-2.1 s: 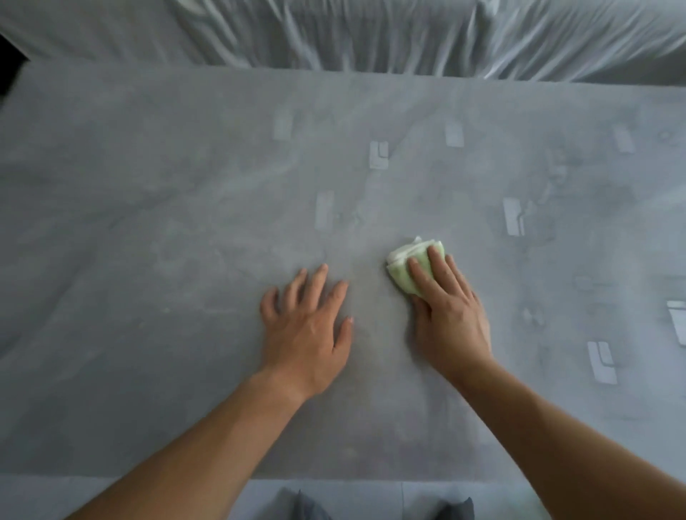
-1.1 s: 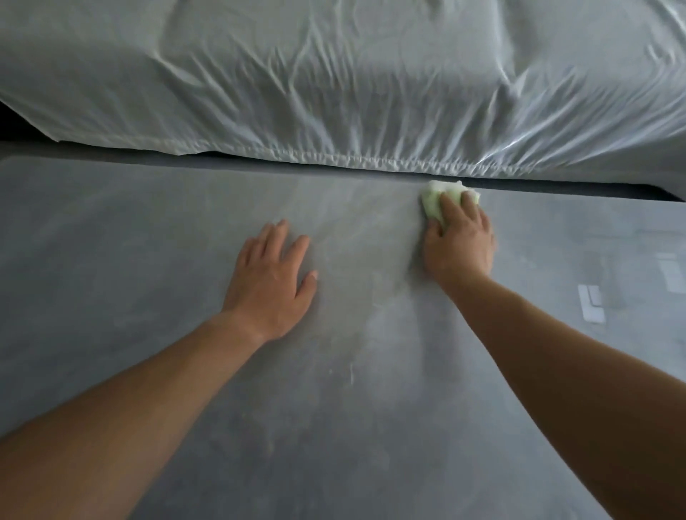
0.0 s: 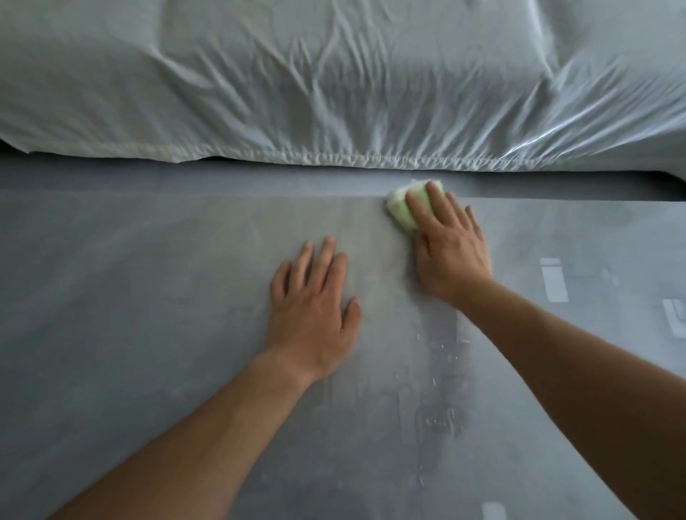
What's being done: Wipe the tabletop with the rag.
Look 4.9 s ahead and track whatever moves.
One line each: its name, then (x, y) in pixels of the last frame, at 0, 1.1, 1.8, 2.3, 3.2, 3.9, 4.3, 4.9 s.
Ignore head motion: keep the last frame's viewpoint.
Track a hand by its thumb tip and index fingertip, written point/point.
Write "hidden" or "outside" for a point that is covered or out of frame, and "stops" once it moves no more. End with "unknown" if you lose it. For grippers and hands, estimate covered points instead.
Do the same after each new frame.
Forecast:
light green rag: (415, 206) (433, 325) (451, 254) (340, 242) (389, 399) (422, 320) (356, 299) (317, 330)
left hand: (353, 301)/(337, 259) (365, 339)/(352, 295) (349, 342)/(331, 301) (311, 344)/(305, 298) (343, 403)/(327, 358) (321, 416)/(307, 361) (282, 411)/(271, 356) (262, 425)/(253, 362)
right hand: (420, 238)/(410, 198) (449, 365)/(428, 318) (445, 291)/(443, 243) (356, 277)/(337, 235) (407, 444)/(380, 396) (430, 367)/(417, 312) (364, 340)/(350, 290) (326, 379)/(312, 324)

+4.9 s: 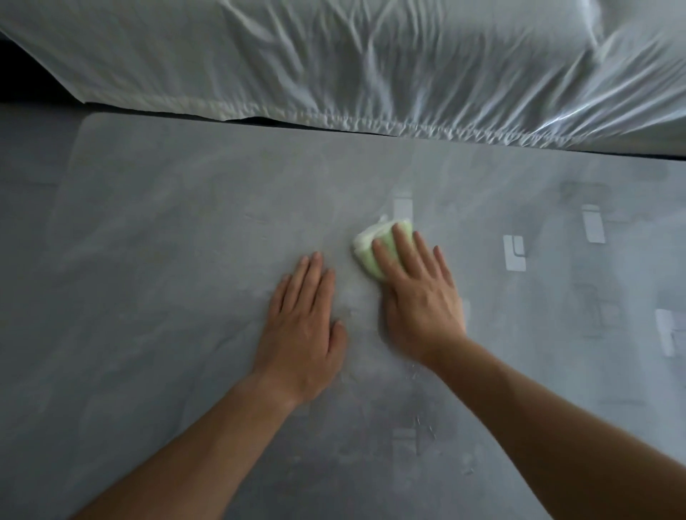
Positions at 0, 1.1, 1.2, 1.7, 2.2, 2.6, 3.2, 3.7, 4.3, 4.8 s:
light green rag: (384, 248) (450, 355) (482, 332) (503, 389) (396, 355) (377, 342) (331, 446) (358, 454) (484, 425) (500, 501)
left hand: (335, 323)/(325, 274) (363, 392)/(354, 346) (370, 404)/(355, 358) (375, 419)/(362, 366) (317, 424)/(311, 373) (298, 440)/(294, 386) (277, 445)/(284, 386) (283, 491)/(291, 431) outside/(348, 459) outside/(354, 455)
right hand: (390, 290)/(379, 242) (467, 397)/(448, 349) (492, 376)/(478, 324) (496, 442)/(496, 380) (399, 398)/(394, 347) (375, 388)/(371, 333) (344, 496)/(326, 440) (373, 507)/(356, 449) (486, 474)/(482, 411) outside/(496, 495)

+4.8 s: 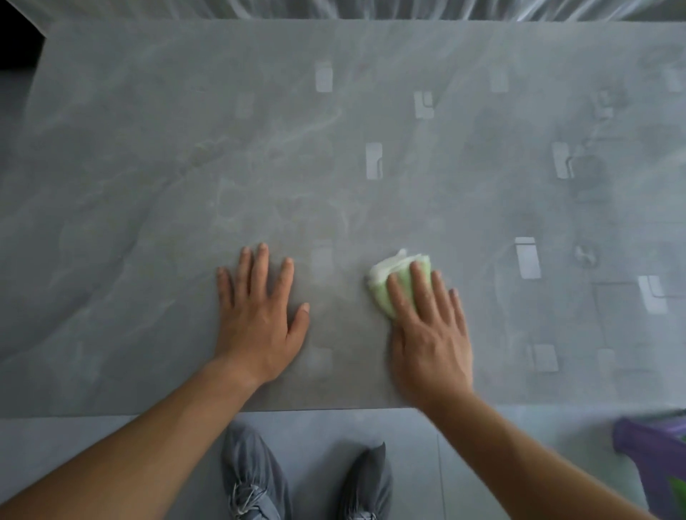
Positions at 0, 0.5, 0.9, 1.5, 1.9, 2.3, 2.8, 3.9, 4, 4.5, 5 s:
light green rag: (399, 282) (354, 342) (292, 300) (229, 316) (196, 333) (198, 301) (210, 227) (294, 66) (269, 74) (260, 53) (227, 41)
left hand: (302, 306)/(283, 266) (298, 298)/(283, 264) (207, 316)/(210, 277) (170, 305)/(184, 274) (149, 284)/(164, 253) (156, 266)/(164, 240) (155, 230)/(157, 210) (201, 120)/(198, 89) (208, 112)/(203, 74) (205, 87)/(199, 55) (200, 84)/(196, 56)
right hand: (399, 327)/(395, 277) (367, 388)/(353, 336) (289, 347)/(288, 293) (244, 359)/(226, 308) (208, 379)/(187, 332) (208, 340)/(190, 297) (227, 261)/(208, 221) (289, 97)/(292, 63) (268, 103)/(268, 67) (263, 79)/(262, 52) (238, 65)/(228, 42)

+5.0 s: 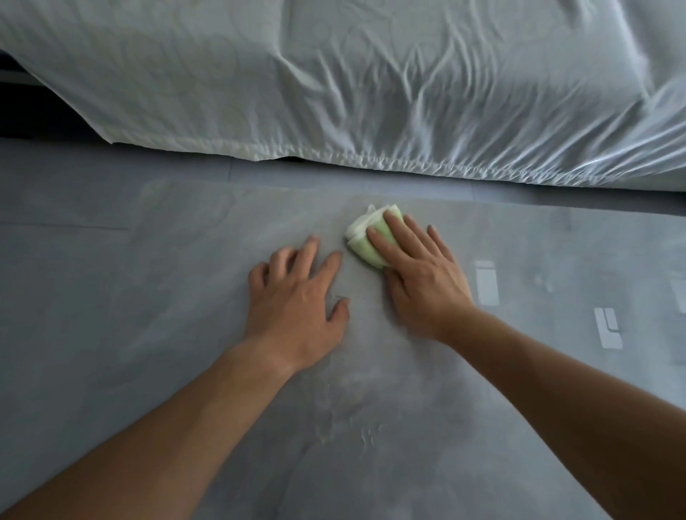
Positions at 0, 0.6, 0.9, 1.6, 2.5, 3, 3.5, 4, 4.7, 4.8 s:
light green rag: (375, 236) (365, 205) (342, 226) (302, 317) (331, 400) (349, 431) (320, 457) (350, 421) outside outside
left hand: (345, 297)/(334, 251) (290, 329)/(280, 290) (284, 332)/(269, 285) (266, 383)/(251, 324) (280, 468)/(266, 403) (278, 499)/(262, 431) outside/(232, 455) outside/(230, 471) outside outside
right hand: (391, 271)/(371, 232) (367, 238)/(360, 195) (355, 260)/(341, 218) (320, 359)/(298, 313) (349, 450)/(329, 395) (372, 481)/(349, 424) (336, 511)/(318, 446) (345, 474)/(348, 402) outside outside

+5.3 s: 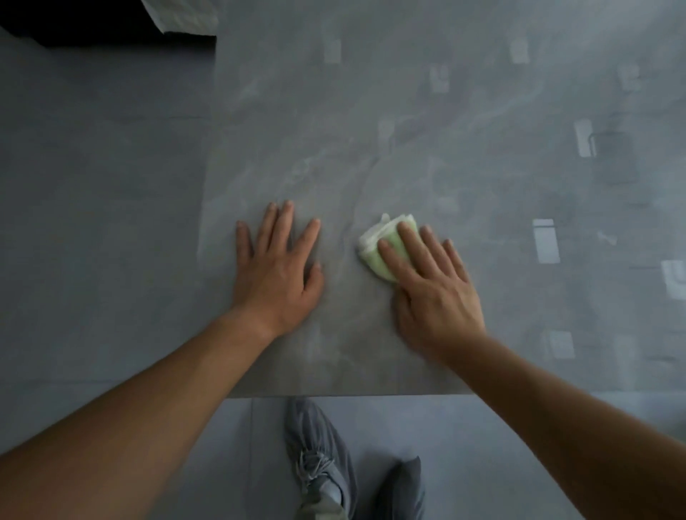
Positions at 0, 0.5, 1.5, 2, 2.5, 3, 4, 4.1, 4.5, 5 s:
light green rag: (388, 248) (416, 266) (363, 276) (350, 233) (356, 188) (346, 132) (339, 75) (368, 31) (341, 1) outside
left hand: (316, 265)/(311, 224) (320, 312)/(304, 266) (254, 311)/(247, 273) (256, 287)/(257, 247) (253, 254)/(253, 221) (283, 144)/(277, 118) (293, 83)/(284, 57) (292, 82)/(284, 61) (288, 78)/(280, 49) (287, 75)/(280, 44)
right hand: (401, 289)/(387, 242) (424, 308)/(413, 258) (360, 319)/(360, 265) (345, 273)/(347, 223) (346, 224)/(352, 176) (343, 172)/(341, 126) (354, 105)/(339, 73) (373, 61)/(366, 29) (348, 27)/outside (291, 13)/outside

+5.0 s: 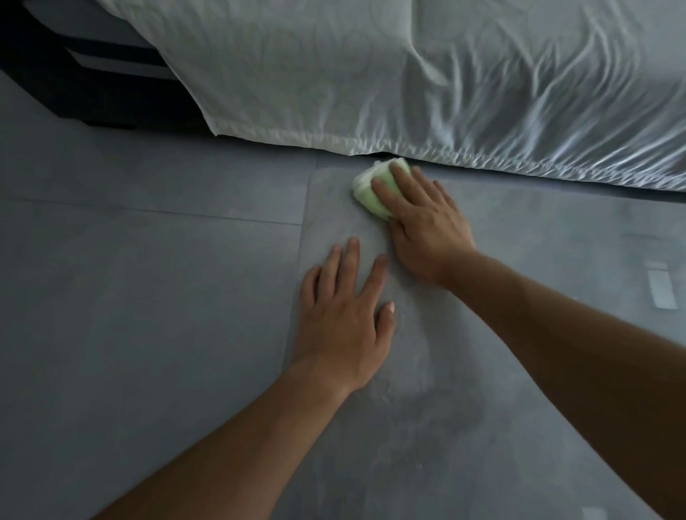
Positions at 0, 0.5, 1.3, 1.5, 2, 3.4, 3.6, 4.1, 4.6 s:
light green rag: (382, 189) (329, 194) (391, 229) (386, 254) (364, 301) (395, 292) (386, 340) (370, 412) (330, 404)
left hand: (387, 302)/(378, 255) (365, 349)/(353, 297) (376, 401)/(362, 347) (378, 405)/(362, 346) (374, 433)/(356, 368) (368, 491)/(353, 423) (369, 491)/(354, 423) outside/(348, 478) outside/(343, 505)
right hand: (395, 221)/(374, 182) (351, 222)/(325, 191) (418, 258)/(390, 223) (407, 288)/(384, 247) (393, 338)/(358, 301) (417, 330)/(389, 284) (408, 384)/(382, 334) (399, 461)/(365, 408) (362, 448)/(325, 401)

